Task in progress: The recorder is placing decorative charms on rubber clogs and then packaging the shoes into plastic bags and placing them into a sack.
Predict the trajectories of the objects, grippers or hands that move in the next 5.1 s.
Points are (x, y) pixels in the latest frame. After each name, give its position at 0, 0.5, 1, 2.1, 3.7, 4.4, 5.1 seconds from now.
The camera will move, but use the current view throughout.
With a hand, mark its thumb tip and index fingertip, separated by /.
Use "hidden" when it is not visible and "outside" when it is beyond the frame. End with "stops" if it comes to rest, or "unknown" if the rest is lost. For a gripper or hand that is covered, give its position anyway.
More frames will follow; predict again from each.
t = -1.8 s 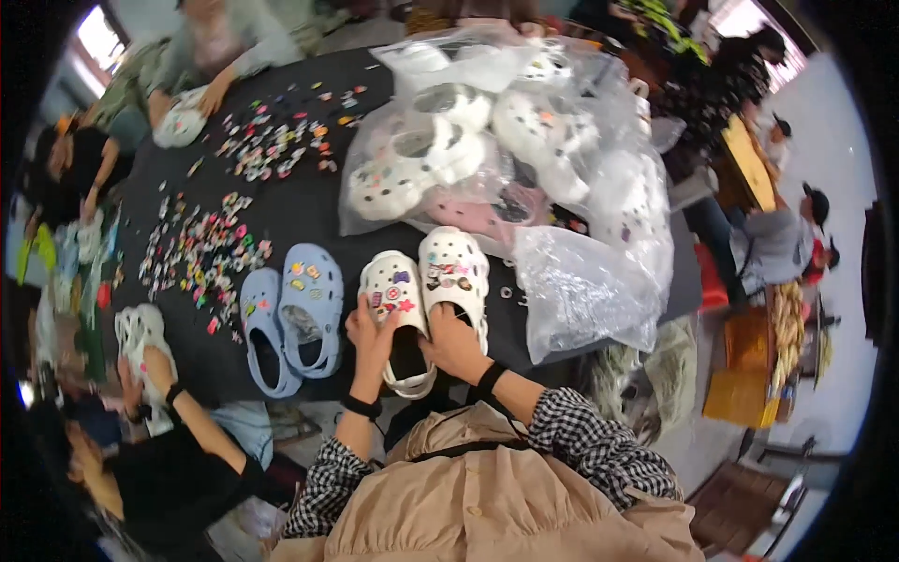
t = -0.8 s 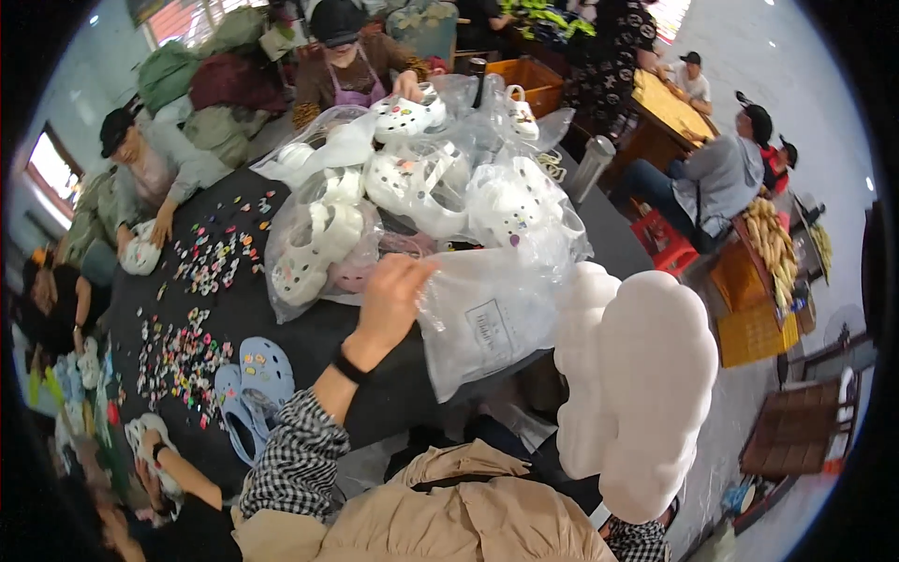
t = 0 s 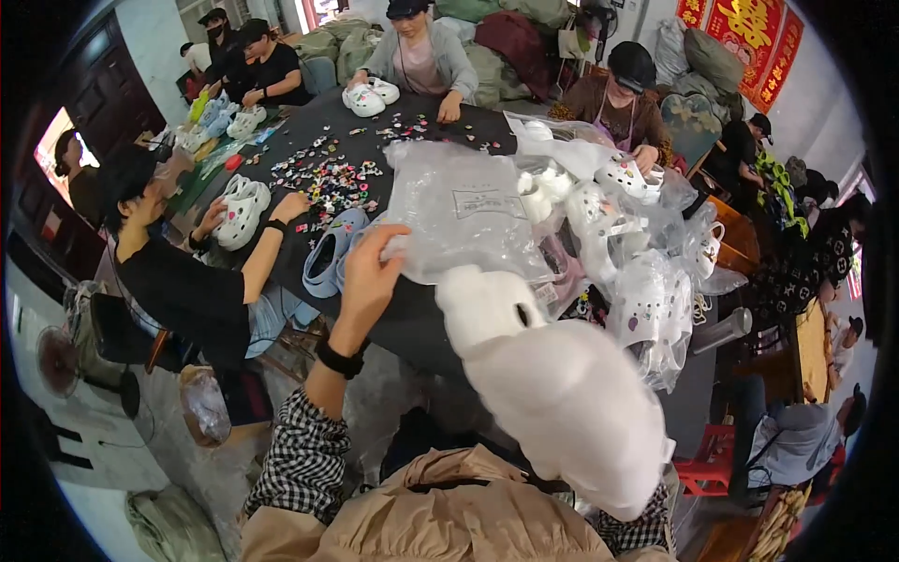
pair of white clogs with many charms: (555, 386) (525, 366) (511, 346) (510, 333) (503, 316) (329, 289) (234, 413)
clear plastic bag with printed logo: (457, 211) (479, 209) (424, 224) (445, 232) (504, 268) (330, 268) (237, 412)
left hand: (403, 254)/(407, 235) (465, 277)/(475, 268) (491, 343)/(520, 332) (479, 317)/(491, 289) (390, 384)/(389, 367) (320, 418)/(320, 408) (318, 480)/(309, 471)
right hand: (565, 390)/(543, 370) (566, 385)/(552, 365) (537, 358)/(529, 333) (523, 345)/(522, 323) (488, 346)/(483, 339) (288, 394)/(292, 391) (255, 451)/(260, 450)

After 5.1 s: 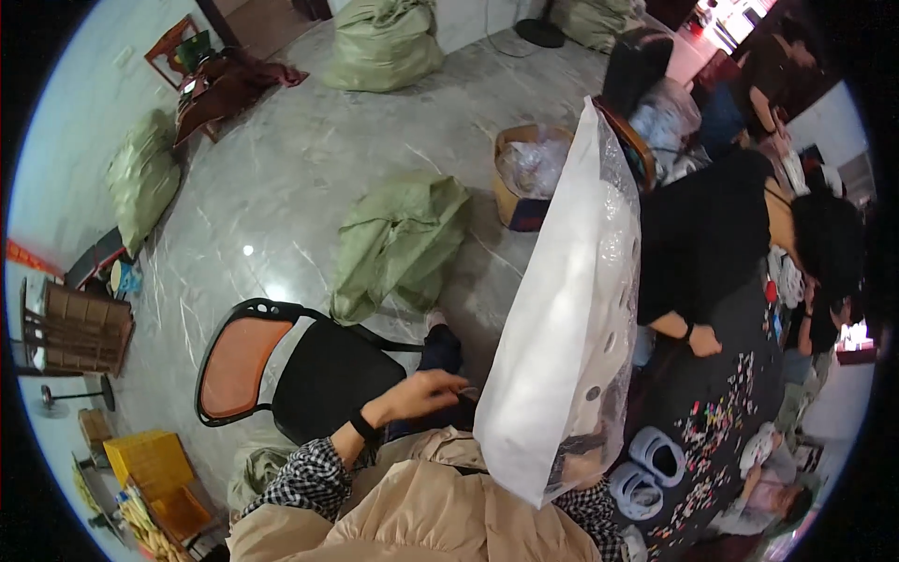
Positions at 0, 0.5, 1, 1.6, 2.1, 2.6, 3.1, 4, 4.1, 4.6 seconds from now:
pair of white clogs with many charms: (569, 330) (516, 229) (494, 210) (428, 242) (488, 245) (497, 264) (516, 267) hidden hidden hidden
clear plastic bag with printed logo: (562, 309) (505, 218) (489, 214) (433, 238) (491, 238) (499, 265) (523, 260) hidden hidden hidden
green woven sack: (400, 242) (400, 242) (400, 242) (390, 231) (401, 247) (422, 244) (412, 235) (381, 263) (375, 273) (377, 228)
left hand: (455, 400)/(467, 385) (380, 296)/(383, 295) (409, 274)/(392, 260) (454, 285)/(452, 277) (485, 285)/(484, 286) (422, 302)/(411, 319) (430, 278)/(435, 282) (257, 251)/(268, 247) (249, 259)/(261, 255) (218, 269)/(225, 269)
right hand: (515, 348)/(509, 335) (464, 231)/(462, 231) (468, 221)/(467, 225) (444, 221)/(439, 223) (481, 229)/(488, 228) (507, 243)/(512, 242) (518, 253)/(521, 256) (465, 244)/(462, 217) (477, 254)/(484, 230) (493, 141)/(485, 134)

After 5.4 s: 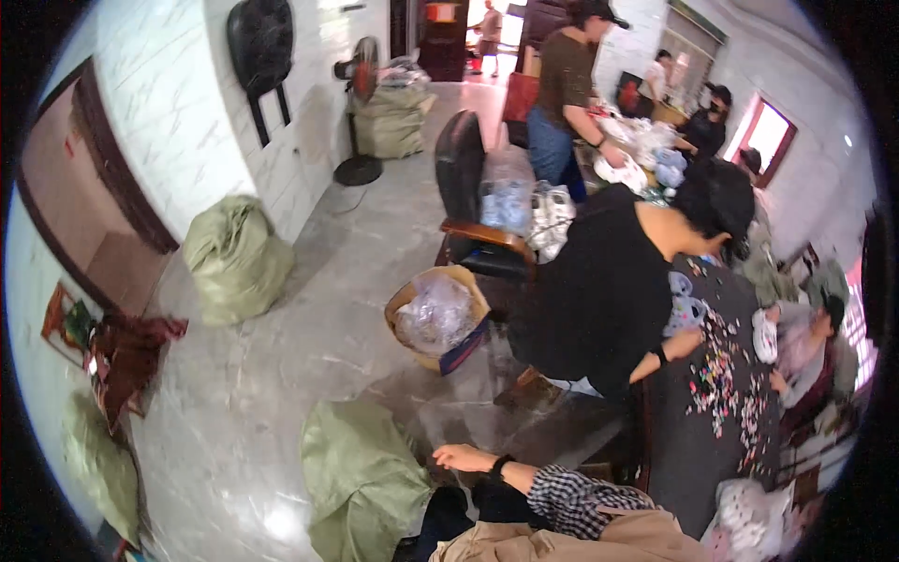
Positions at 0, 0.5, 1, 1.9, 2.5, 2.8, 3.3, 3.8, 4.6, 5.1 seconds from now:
white clog with purple charm: hidden hidden hidden outside hidden hidden (723, 494) (715, 492) (695, 501) (721, 522)
white clog with purple charm: hidden hidden hidden hidden hidden hidden (742, 516) (715, 513) (703, 511) (715, 525)
clear plastic bag with round sticker: hidden hidden hidden hidden hidden hidden (710, 506) (703, 504) (685, 510) (695, 516)
left hand: outside (371, 491)/(365, 487) (521, 475)/(518, 474) (626, 521)/(630, 515) (642, 533)/(644, 530) (665, 531)/(666, 531) (685, 478)/(674, 469) (660, 519)/(664, 504) (697, 462)/(691, 450) (701, 446)/(696, 447)
right hand: (441, 461)/(434, 456) (572, 516)/(565, 502) outside unknown

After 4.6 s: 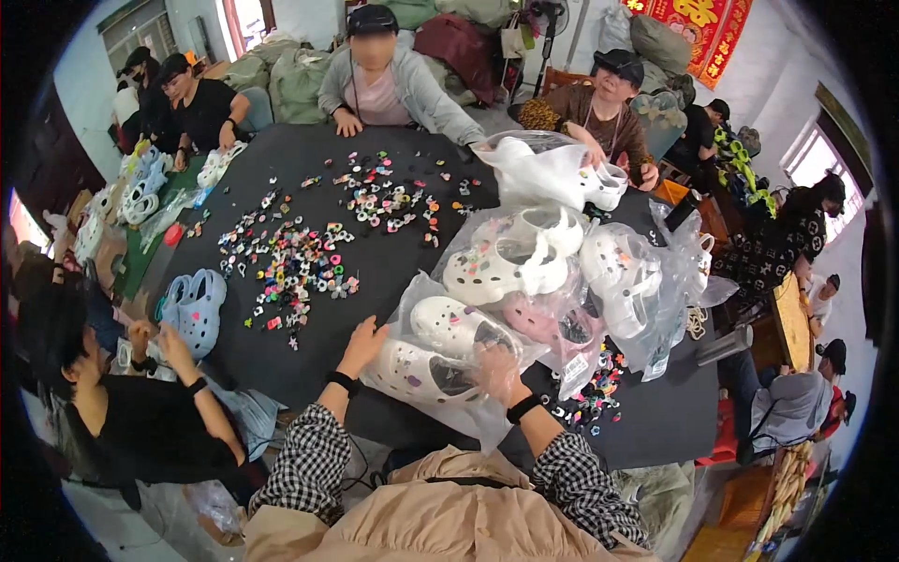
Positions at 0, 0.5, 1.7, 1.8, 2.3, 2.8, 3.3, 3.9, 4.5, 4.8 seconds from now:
white clog with purple charm: (419, 377) (443, 406) (451, 362) stops
white clog with purple charm: (464, 332) (480, 352) stops
clear plastic bag with round sticker: (447, 358) (449, 372) (348, 296) (378, 317) (415, 331) (489, 354) (484, 370) (485, 370) (504, 379) (506, 410)
left hand: (386, 326)/(374, 320) (363, 321)/(365, 322) (310, 328)/(314, 301) (293, 354)/(287, 353) (275, 291)/(261, 270) (334, 333)/(340, 299) (369, 402)/(372, 395) (397, 391)/(404, 361) (443, 399)/(455, 373) (449, 427)/(483, 408)
right hand: (470, 373)/(477, 350) (510, 394)/(509, 387) (483, 376)/(486, 330) (478, 350)/(505, 282) (545, 336)/(509, 321) (600, 342)/(608, 302) (572, 408)/(569, 379) (475, 407)/(475, 380) (491, 433)/(501, 388) (511, 421)/(517, 360)

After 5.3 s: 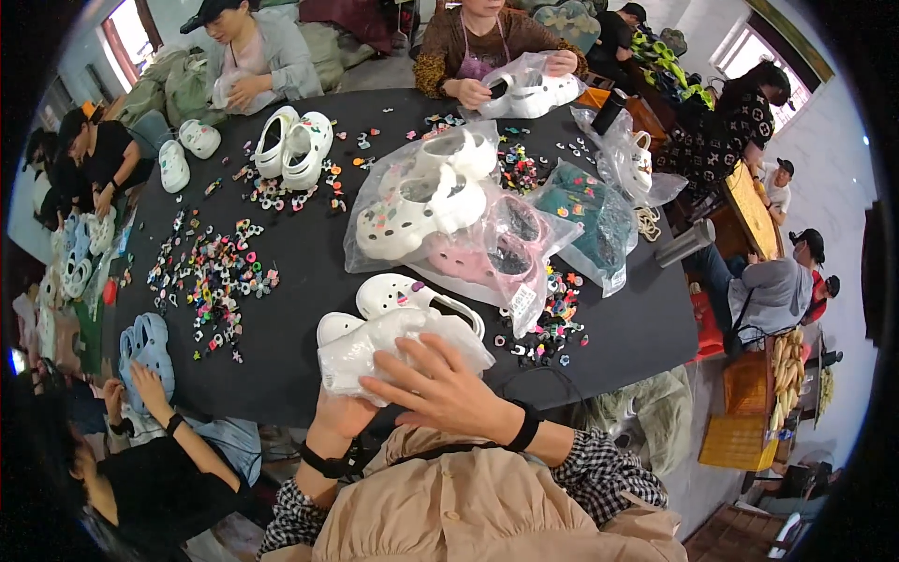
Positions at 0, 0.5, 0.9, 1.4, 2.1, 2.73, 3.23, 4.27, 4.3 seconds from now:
white clog with purple charm: (344, 334) (344, 334) (338, 359) (340, 358) (345, 358) (357, 351) (355, 344) (363, 320) (360, 321)
white clog with purple charm: (416, 306) (416, 306) (416, 306) (416, 306) (416, 306) (416, 306) (409, 317) (422, 340) (421, 340)
clear plastic bag with round sticker: (393, 351) (488, 344) (425, 375) (411, 376) (404, 378) (403, 373) (383, 375) (348, 377) (347, 378)
left hand: (340, 351)/(377, 334) (387, 388)/(387, 369) (411, 405)/(412, 381) (395, 406)/(395, 394) (387, 410)/(393, 385) (379, 378)/(336, 345) (356, 370)/(338, 328) (406, 358)/(397, 312) (403, 358)/(395, 313)
right hand: (409, 404)/(367, 381) (519, 339)/(483, 323) (428, 353)/(401, 341) (418, 378)/(406, 367) (426, 378)/(397, 365) (426, 364)/(406, 351) (397, 355)/(402, 355) (580, 303)/(573, 296) (578, 299)/(571, 293)

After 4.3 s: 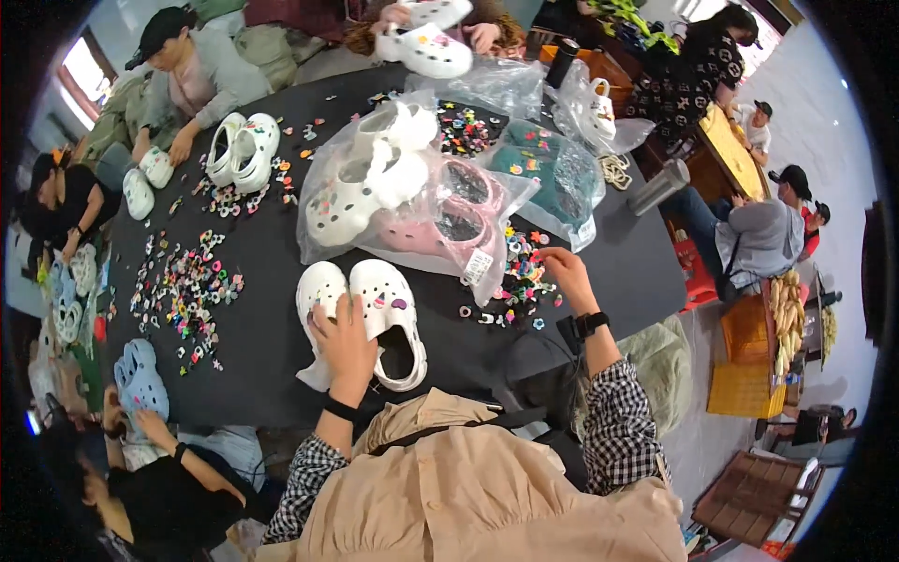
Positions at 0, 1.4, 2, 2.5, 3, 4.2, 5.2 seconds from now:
white clog with purple charm: (386, 320) (367, 356) (369, 353) (369, 354) (365, 354) (370, 357) (375, 355)
clear plastic bag with round sticker: (317, 368) (296, 344) stops
small decorative charm: hidden hidden (535, 264) (528, 276) (528, 288) (374, 326) (373, 327)
left hand: (372, 340)/(356, 297) (351, 385)/(346, 370) (355, 389)/(348, 369) (350, 386)/(349, 380) (355, 386)/(348, 373) (355, 349)/(367, 337) (349, 347)/(367, 333)
right hand: (549, 259)/(541, 253) (534, 258)/(534, 256) (546, 268)/(544, 264) (532, 281)/(535, 277) (527, 293)/(528, 282) (382, 329)/(379, 322) (381, 325)/(378, 322)

